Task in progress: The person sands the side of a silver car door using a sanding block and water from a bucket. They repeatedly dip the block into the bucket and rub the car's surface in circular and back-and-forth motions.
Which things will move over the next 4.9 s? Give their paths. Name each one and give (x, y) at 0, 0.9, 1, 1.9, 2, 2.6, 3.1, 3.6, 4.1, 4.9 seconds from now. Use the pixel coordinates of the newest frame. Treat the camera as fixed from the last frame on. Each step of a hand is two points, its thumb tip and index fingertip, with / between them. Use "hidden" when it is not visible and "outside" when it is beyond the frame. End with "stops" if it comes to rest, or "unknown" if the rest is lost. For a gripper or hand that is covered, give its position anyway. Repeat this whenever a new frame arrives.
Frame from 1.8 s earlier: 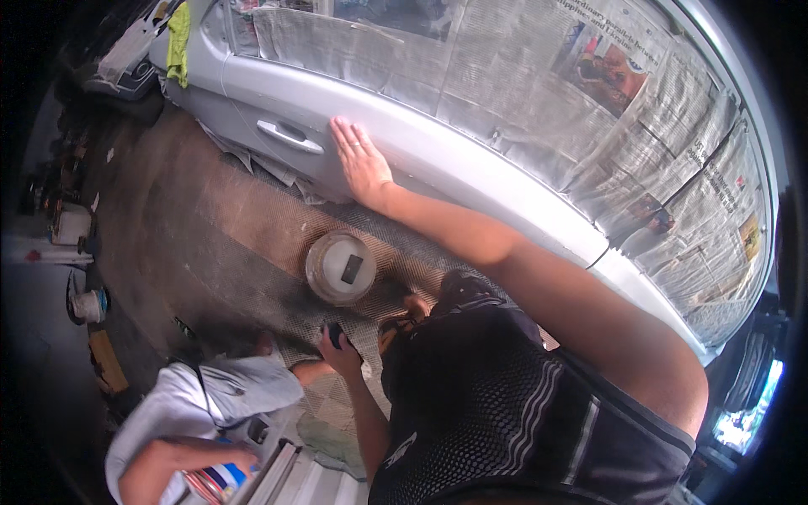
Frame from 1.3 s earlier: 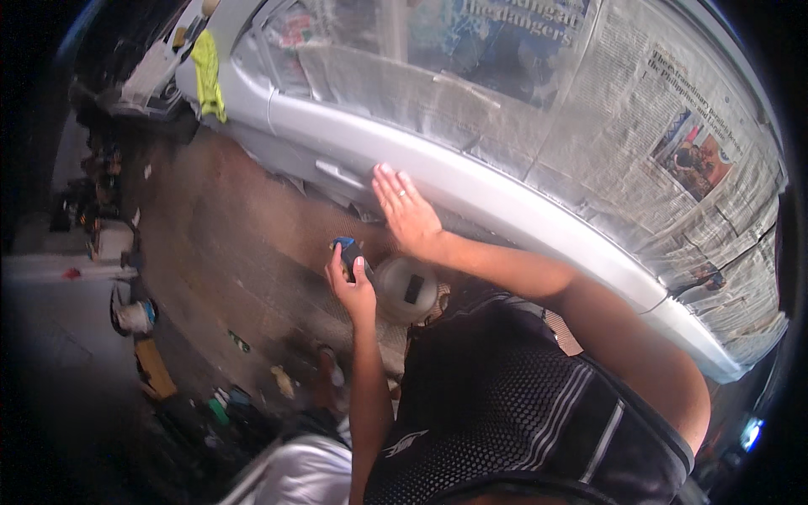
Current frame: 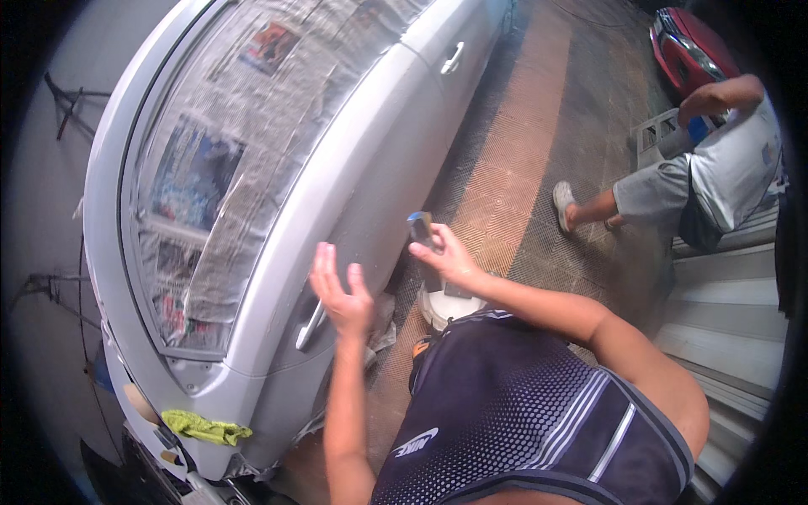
blue sanding block wrapped in sandpaper: (422, 232) (545, 226) (545, 226) (506, 252) (489, 250) (486, 248) (428, 158) (396, 194) (395, 223) (376, 215)
left hand: (356, 267)/(329, 245) (325, 251)/(311, 226) (326, 251)/(311, 226) (448, 248)/(446, 239) (457, 245)/(457, 241) (466, 239)/(469, 244) (427, 178)/(424, 167) (394, 206)/(383, 183) (393, 225)/(383, 193) (388, 239)/(362, 207)
right hand: (411, 246)/(419, 227) (539, 222)/(545, 215) (538, 221)/(544, 214) (501, 238)/(509, 238) (483, 237)/(491, 235) (480, 249)/(492, 245) (422, 168)/(434, 154) (406, 169)/(409, 157) (404, 199)/(406, 188) (382, 210)/(389, 196)

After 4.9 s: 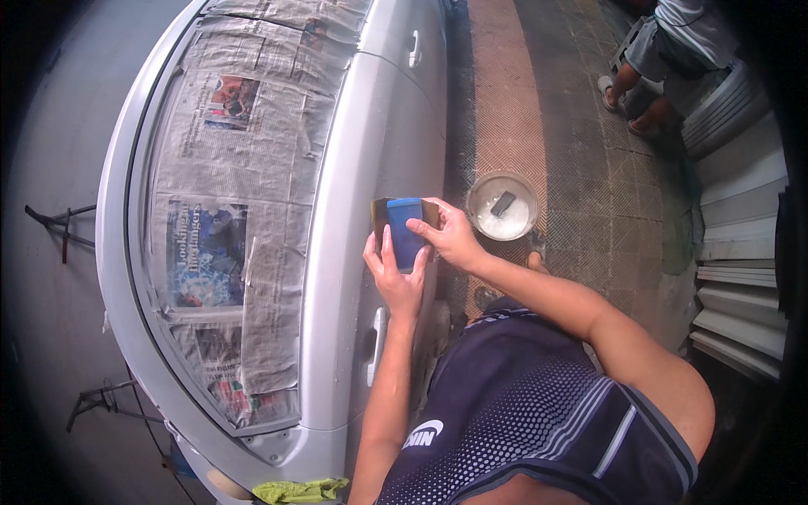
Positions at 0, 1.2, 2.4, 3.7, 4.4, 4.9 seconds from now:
blue sanding block wrapped in sandpaper: (404, 230) (391, 221) (382, 109) (370, 163) (391, 81) (429, 184)
left hand: (424, 250)/(388, 226) (393, 243)/(378, 223) (351, 323)/(338, 301) (349, 330)/(338, 311) (351, 327)/(339, 308) (376, 255)/(349, 230)
right hand: (410, 223)/(410, 206) (376, 216)/(392, 210) (375, 114)/(378, 100) (368, 169)/(370, 153) (382, 96)/(387, 85) (422, 195)/(429, 178)

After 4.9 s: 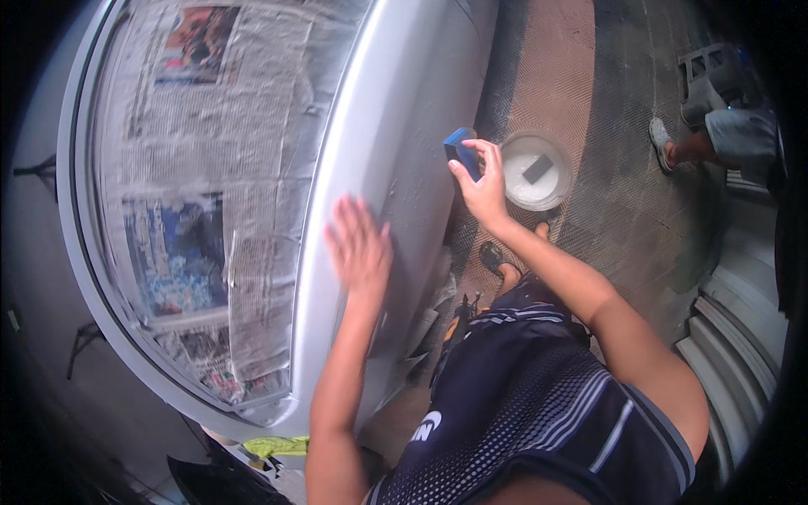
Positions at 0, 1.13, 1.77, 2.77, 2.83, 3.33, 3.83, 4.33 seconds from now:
blue sanding block wrapped in sandpaper: (463, 154) (463, 232) (532, 357) (518, 181) (517, 185) (506, 164) (385, 20) (386, 10)
grey plastic bucket: (533, 173) (533, 173) (533, 173) (533, 179) (532, 181) (529, 176) (519, 184) (520, 182)
left hand: (385, 228)/(357, 200) (480, 244)/(442, 238) (528, 344)/(510, 343) (517, 169)/(503, 169) (519, 178)/(506, 179) (511, 165)/(499, 157) (385, 33)/(401, 1) (386, 17)/outside
right hand: (452, 166)/(465, 145) (484, 206)/(478, 210) (649, 133)/(650, 134) (530, 151)/(528, 150) (532, 167)/(528, 163) (507, 147)/(503, 143) stops

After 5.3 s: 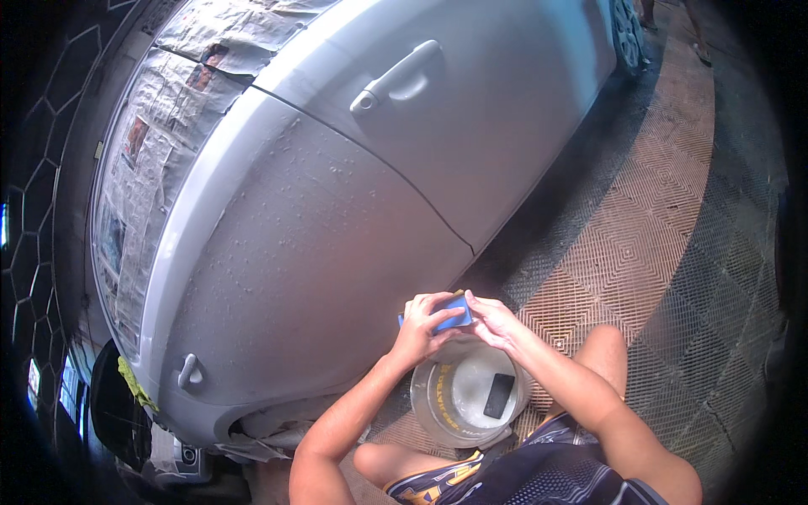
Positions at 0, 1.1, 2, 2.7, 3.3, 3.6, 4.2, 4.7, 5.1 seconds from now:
blue sanding block wrapped in sandpaper: (442, 314) (277, 135) (246, 125) (279, 134) (249, 120) (273, 126) (247, 121) (268, 127) (248, 122)
left hand: (459, 334)/(461, 313) (282, 133)/(282, 112) (269, 135)/(268, 113) (290, 127)/(286, 107) (276, 115)/(271, 98) (287, 127)/(286, 108) (277, 127)/(278, 103) (275, 127)/(273, 107) (280, 120)/(278, 101)
right hand: (469, 290)/(454, 300) (483, 344)/(482, 341) stops

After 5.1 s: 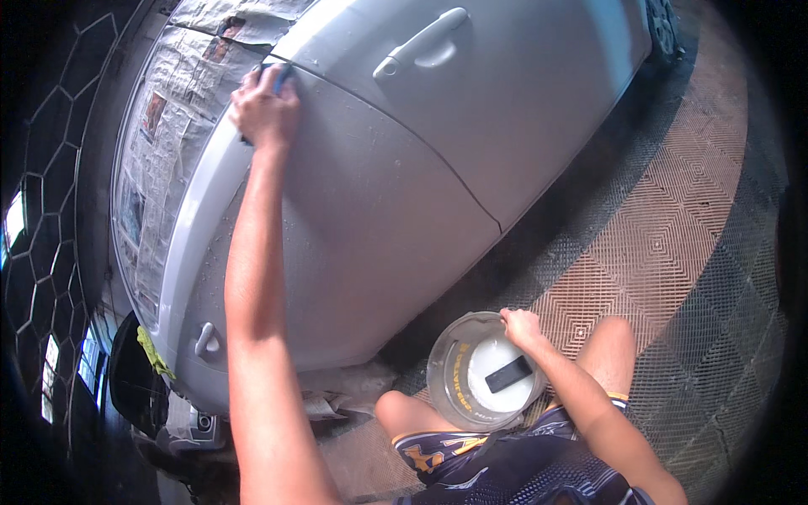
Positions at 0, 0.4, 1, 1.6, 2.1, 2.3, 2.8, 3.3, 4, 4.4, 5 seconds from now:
blue sanding block wrapped in sandpaper: (268, 93) (220, 182) (252, 114) (231, 157) (251, 163) (251, 155) (237, 185) (279, 125) (284, 112) (291, 114) (236, 163)
left hand: (302, 91)/(299, 73) (241, 159)/(226, 157) (270, 97)/(251, 96) (250, 123)/(234, 123) (266, 136)/(248, 133) (265, 140)/(250, 137) (260, 150)/(241, 151) (295, 116)/(279, 106) (302, 109)/(310, 86) (312, 104)/(308, 82) (256, 131)/(239, 128)

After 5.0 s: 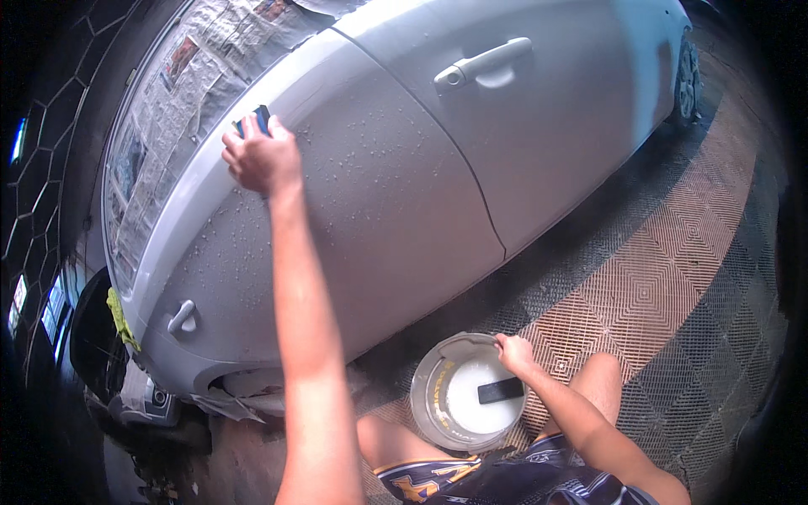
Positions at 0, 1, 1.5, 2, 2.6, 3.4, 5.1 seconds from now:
blue sanding block wrapped in sandpaper: (255, 131) (259, 113) (247, 171) (311, 115) (267, 152) (261, 169) (220, 184)
grey plastic bucket: (468, 391) (469, 392) (470, 389) (463, 394) (470, 389) (476, 393) (485, 390)
left hand: (285, 102)/(268, 94) (280, 94)/(264, 83) (269, 148)/(251, 142) (332, 104)/(323, 86) (286, 141)/(269, 132) (270, 158)/(256, 157) (250, 158)/(233, 152)

